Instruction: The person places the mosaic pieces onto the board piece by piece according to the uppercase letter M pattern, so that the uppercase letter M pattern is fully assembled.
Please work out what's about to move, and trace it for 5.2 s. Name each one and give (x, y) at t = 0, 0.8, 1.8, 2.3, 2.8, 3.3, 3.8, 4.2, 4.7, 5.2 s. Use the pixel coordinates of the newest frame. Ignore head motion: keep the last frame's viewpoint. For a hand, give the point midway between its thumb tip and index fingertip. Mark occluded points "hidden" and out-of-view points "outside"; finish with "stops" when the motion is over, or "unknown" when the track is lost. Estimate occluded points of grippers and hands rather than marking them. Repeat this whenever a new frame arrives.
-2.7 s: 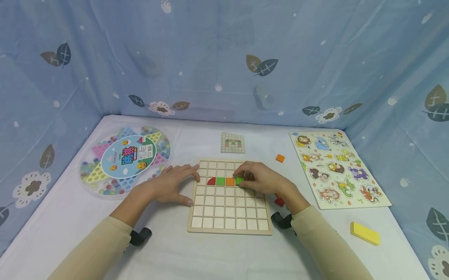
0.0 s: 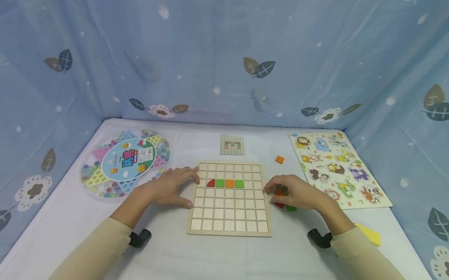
red quarter-circle tile: (280, 205) (283, 206) (274, 191) (267, 184) (256, 177) (249, 174) (248, 179) (248, 181) (248, 184) (248, 185)
right hand: (270, 198) (282, 208) (275, 194) (269, 186) (259, 181) (250, 178) (247, 183) (246, 184) (249, 183) (252, 183)

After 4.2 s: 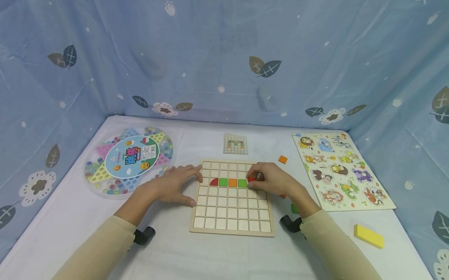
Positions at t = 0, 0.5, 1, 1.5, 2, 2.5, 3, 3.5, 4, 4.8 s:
green square tile: (290, 187) (290, 187) (290, 187) (290, 187) (290, 187) (290, 187) (290, 186) (290, 184) (289, 181) (271, 172)
right hand: (249, 184) (252, 183) (256, 183) (265, 182) (277, 184) (286, 185) (293, 187) (292, 186) (290, 183) (273, 172)

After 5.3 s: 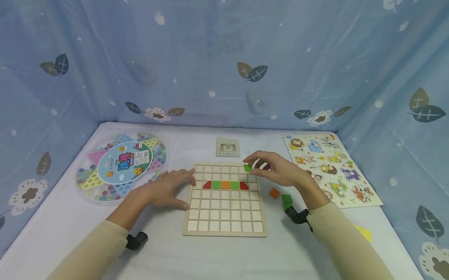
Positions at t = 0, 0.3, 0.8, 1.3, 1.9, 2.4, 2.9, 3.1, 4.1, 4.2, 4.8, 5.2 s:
green square tile: (248, 168) (238, 169) (227, 174) (216, 180) (209, 187) (207, 191) stops
right hand: (249, 169) (240, 170) (227, 175) (216, 180) (208, 187) (205, 193) (204, 193) (204, 194) (206, 192) (207, 192) stops

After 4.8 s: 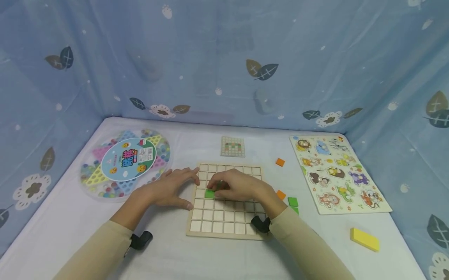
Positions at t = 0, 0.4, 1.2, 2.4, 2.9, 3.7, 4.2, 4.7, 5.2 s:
green square tile: (293, 201) (293, 201) (293, 201) (293, 201) (293, 201) (293, 200) (293, 196) (286, 191) (277, 187)
right hand: (212, 194) (214, 191) (234, 187) (276, 194) (286, 198) (292, 200) (293, 197) (288, 192) (280, 187)

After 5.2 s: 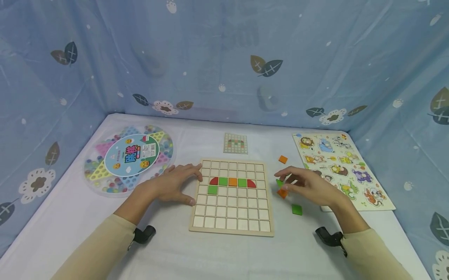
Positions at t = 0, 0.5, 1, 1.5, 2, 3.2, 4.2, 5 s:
orange square tile: (283, 193) (283, 193) (283, 193) (282, 191) (284, 195) (272, 184) (239, 182) (219, 186)
right hand: (283, 183) (277, 183) (275, 184) (279, 192) (284, 196) (275, 184) (241, 182) (218, 188)

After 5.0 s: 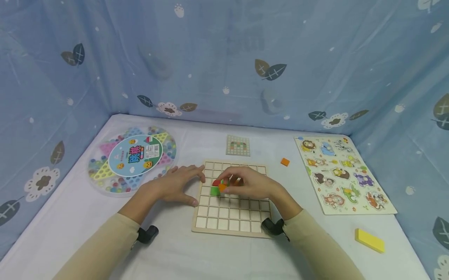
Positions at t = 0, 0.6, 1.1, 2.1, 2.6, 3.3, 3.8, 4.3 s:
orange square tile: (222, 187) (215, 196) (214, 199) stops
right hand: (222, 189) (213, 197) (212, 200) (214, 199) (228, 191) (250, 187) (263, 187) (272, 187)

